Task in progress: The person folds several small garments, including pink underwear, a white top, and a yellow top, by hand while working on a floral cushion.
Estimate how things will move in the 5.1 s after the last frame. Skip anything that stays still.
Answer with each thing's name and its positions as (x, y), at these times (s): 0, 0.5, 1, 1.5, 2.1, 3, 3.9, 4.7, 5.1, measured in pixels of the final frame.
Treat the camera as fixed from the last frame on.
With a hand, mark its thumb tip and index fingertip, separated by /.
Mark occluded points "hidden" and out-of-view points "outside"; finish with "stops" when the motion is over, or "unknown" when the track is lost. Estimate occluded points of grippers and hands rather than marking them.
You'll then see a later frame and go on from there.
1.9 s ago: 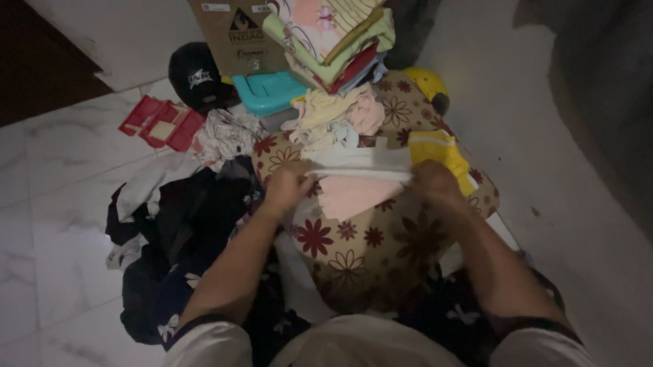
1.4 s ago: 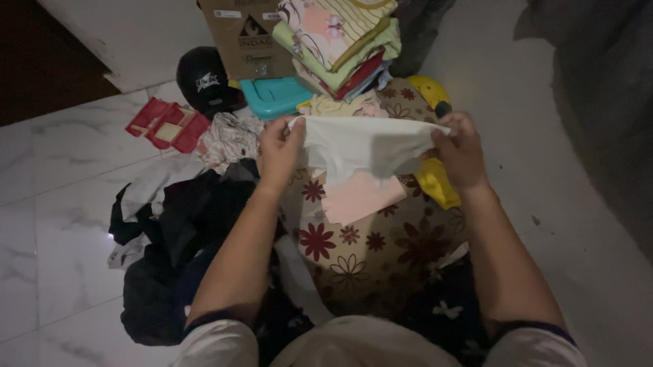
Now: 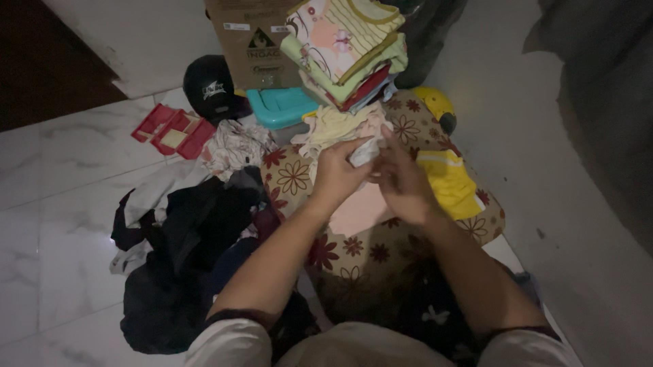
white underwear: (364, 154) (386, 183) (374, 189) (363, 200) (356, 195) (356, 201) stops
cream underwear: (324, 163) (324, 163) (324, 163) (324, 163) (324, 163) (324, 163) (349, 180) (378, 162) (374, 172)
left hand: (374, 161)/(368, 137) (377, 176)/(382, 149) (356, 192)/(349, 175) (353, 213)/(334, 179) (368, 234)/(367, 206) (340, 188)/(330, 175) (341, 163)/(340, 151) (353, 163)/(344, 155) (368, 166)/(373, 160)
right hand: (385, 177)/(387, 127) (382, 169)/(385, 160) (395, 163)/(397, 152) (386, 184)/(393, 175) (364, 199)/(367, 183) (346, 193)/(356, 160) (376, 172)/(373, 165) (424, 138)/(411, 142) (394, 162)/(390, 162)

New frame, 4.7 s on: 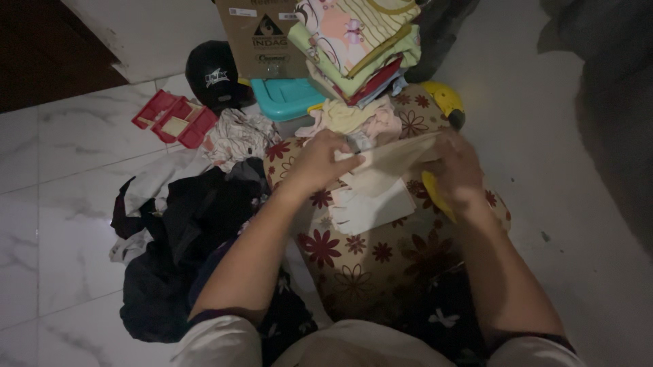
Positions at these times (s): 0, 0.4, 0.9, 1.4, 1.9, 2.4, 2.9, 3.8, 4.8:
cream underwear: (388, 163) (384, 174) (380, 167) (375, 178) (375, 168) (379, 189) (353, 152) (365, 180) (379, 147)
left hand: (360, 163)/(352, 154) (376, 166)/(382, 160) (391, 174)/(389, 164) (376, 160)/(379, 157) (366, 148)/(371, 149) (374, 160)/(368, 156) (321, 125)/(356, 122) (327, 148)/(330, 156) (337, 180)/(329, 171)
right hand: (437, 139)/(422, 142) (404, 162)/(399, 162) (393, 162)/(389, 160) (386, 166)/(383, 156) (398, 156)/(390, 158) (400, 153)/(394, 145) (380, 162)/(369, 171) (393, 224)/(407, 215) (420, 164)/(427, 150)

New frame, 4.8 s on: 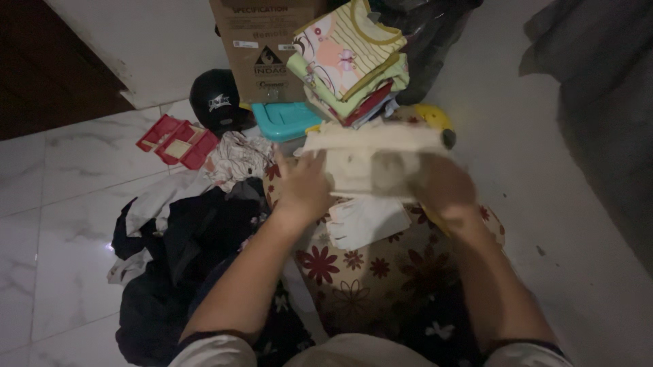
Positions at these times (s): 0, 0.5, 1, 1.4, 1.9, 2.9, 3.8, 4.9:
cream underwear: (372, 160) (382, 150) (394, 156) (390, 161) (383, 158) (363, 183) (387, 150) (370, 198)
left hand: (333, 191)/(326, 184) (333, 177)/(336, 163) (346, 194)/(352, 183) (320, 166)/(314, 162) (299, 150)/(289, 146) (273, 124)/(262, 117) (304, 126)/(307, 106) (322, 178)/(322, 166)
right hand: (411, 175)/(418, 163) (437, 156)/(446, 156) (475, 142)/(475, 146) (486, 147)/(491, 147) (480, 144)/(484, 146) (466, 166)/(490, 174) (489, 133)/(492, 136) (423, 178)/(426, 174)

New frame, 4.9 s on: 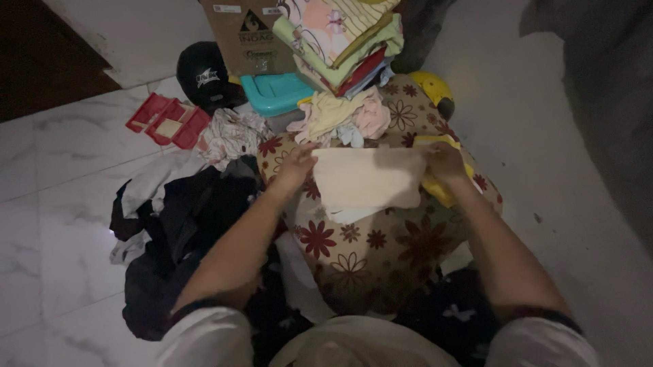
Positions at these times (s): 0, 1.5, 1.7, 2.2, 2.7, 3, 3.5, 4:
cream underwear: (367, 177) (380, 143) (377, 137) (372, 124) (370, 120) (375, 122) (369, 121) (363, 120)
left hand: (317, 158)/(317, 145) (307, 108)/(312, 102) (306, 112)/(310, 101) (304, 113)/(296, 90) (298, 110)/(289, 85) (305, 114)/(297, 89) (292, 114)/(282, 91) (284, 113)/(274, 91)
right hand: (422, 155)/(425, 151) (467, 115)/(463, 113) (457, 117)/(449, 110) (439, 120)/(451, 92) (418, 126)/(459, 87) (422, 122)/(469, 93) (437, 118)/(463, 93) (431, 123)/(460, 88)

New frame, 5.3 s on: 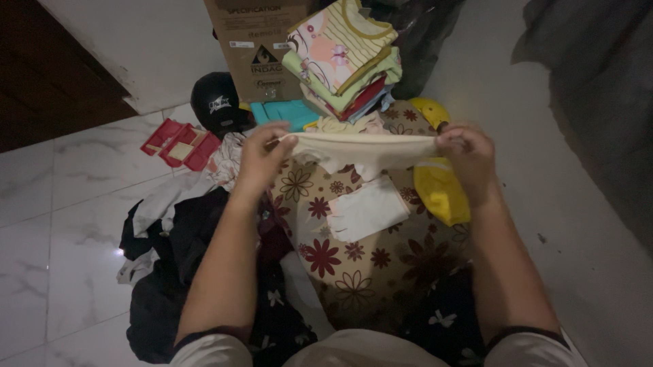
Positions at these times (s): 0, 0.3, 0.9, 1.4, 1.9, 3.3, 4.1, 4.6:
cream underwear: (365, 151) (364, 166) (364, 171) (366, 186) (375, 190) (363, 208) stops
left hand: (293, 137)/(291, 141) (302, 138)/(299, 142) (374, 168)/(369, 157) (369, 162)/(369, 149) (365, 184)/(364, 184) (352, 206)/(346, 186) (364, 211)/(347, 179) (341, 171)/(329, 151)
right hand: (439, 139)/(440, 140) (430, 138)/(424, 145) (377, 168)/(375, 151) (376, 176)/(383, 152) (394, 167)/(397, 163) (380, 195)/(384, 188) (357, 185)/(366, 160) (361, 164)/(363, 148)

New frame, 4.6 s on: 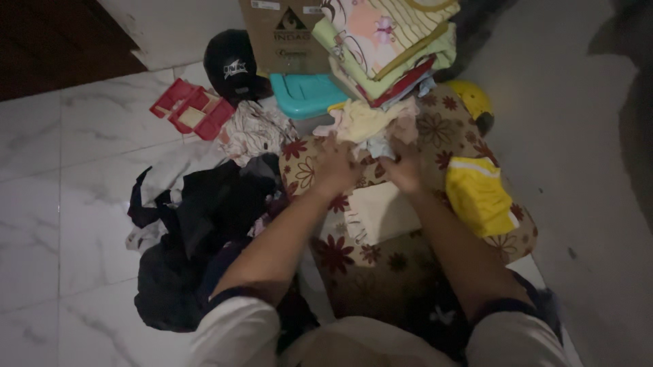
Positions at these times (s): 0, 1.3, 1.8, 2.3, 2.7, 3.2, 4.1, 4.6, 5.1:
light pink underwear: (403, 126) (367, 163) (368, 155) (381, 162) (414, 179) (387, 172) (383, 178) (377, 171) (399, 170)
pale yellow garment: (363, 119) (398, 135) (401, 125) stops
left hand: (363, 168)/(350, 143) (357, 167)/(351, 145) (359, 139)/(360, 136) (355, 132)/(358, 147) (390, 178)/(388, 168) (363, 142)/(362, 147) (338, 125)/(347, 123) (305, 107)/(301, 125) (342, 150)/(313, 136)
right hand: (384, 159)/(389, 141) (424, 139)/(427, 137) (388, 159)/(400, 133) (413, 156)/(415, 150) (455, 151)/(442, 146) (410, 195)/(412, 176) (443, 153)/(424, 168) (462, 154)/(456, 150) (499, 153)/(510, 149)

